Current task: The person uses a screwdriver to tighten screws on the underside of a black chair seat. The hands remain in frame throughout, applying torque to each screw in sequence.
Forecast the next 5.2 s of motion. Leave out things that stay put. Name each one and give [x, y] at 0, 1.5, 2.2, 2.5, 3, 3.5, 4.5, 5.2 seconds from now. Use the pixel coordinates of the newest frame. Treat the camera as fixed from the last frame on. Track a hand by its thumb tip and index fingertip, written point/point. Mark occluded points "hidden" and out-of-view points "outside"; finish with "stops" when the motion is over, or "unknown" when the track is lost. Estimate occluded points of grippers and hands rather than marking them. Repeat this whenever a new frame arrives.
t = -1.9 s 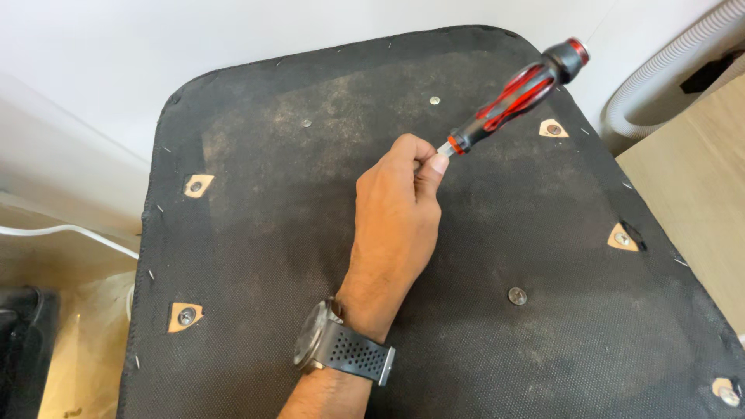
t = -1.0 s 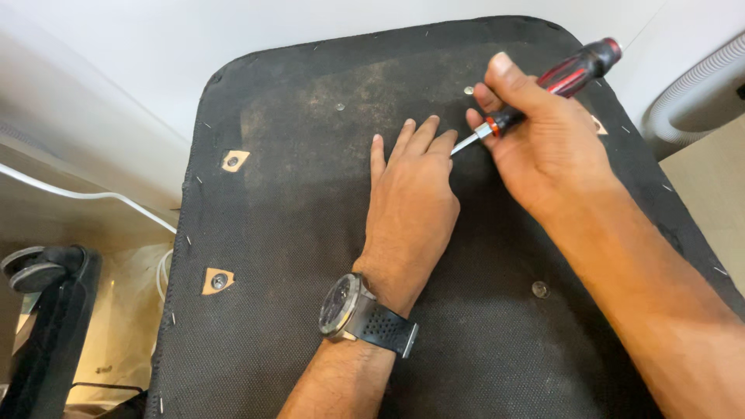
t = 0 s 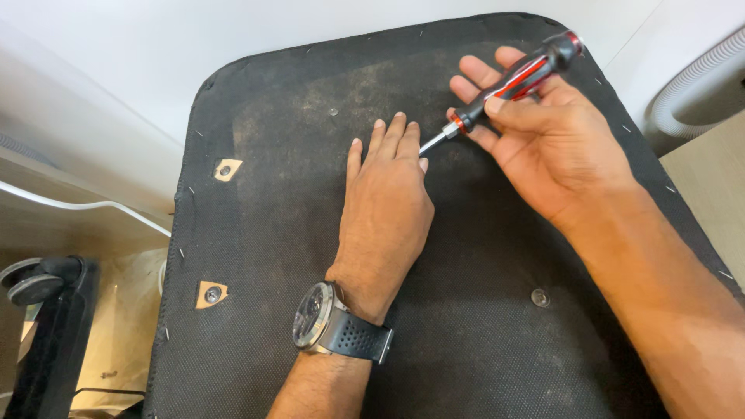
red and black screwdriver: [498, 93] [521, 103] [515, 101] [517, 101] [507, 69] [519, 98] [522, 101] [524, 107]
right hand: [502, 95]/[512, 67] [517, 77]/[524, 60] [505, 92]/[514, 65] [499, 87]/[511, 67] [501, 77]/[519, 37] [505, 79]/[518, 58] [529, 76]/[529, 64] [519, 79]/[524, 73]

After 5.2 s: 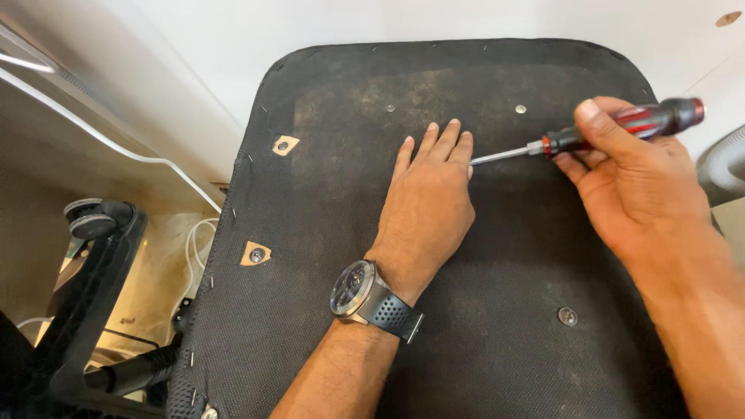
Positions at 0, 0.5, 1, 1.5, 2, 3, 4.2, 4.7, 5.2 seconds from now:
red and black screwdriver: [588, 135] [578, 118] [583, 134] [588, 130] [573, 123] [574, 133] [584, 113] [567, 114] [590, 123]
right hand: [589, 106]/[594, 101] [593, 123]/[602, 109] [594, 123]/[602, 108] [586, 110]/[596, 104] [582, 128]/[594, 103] [579, 130]/[591, 110] [571, 96]/[586, 76] [580, 114]/[583, 92] [592, 105]/[602, 105]

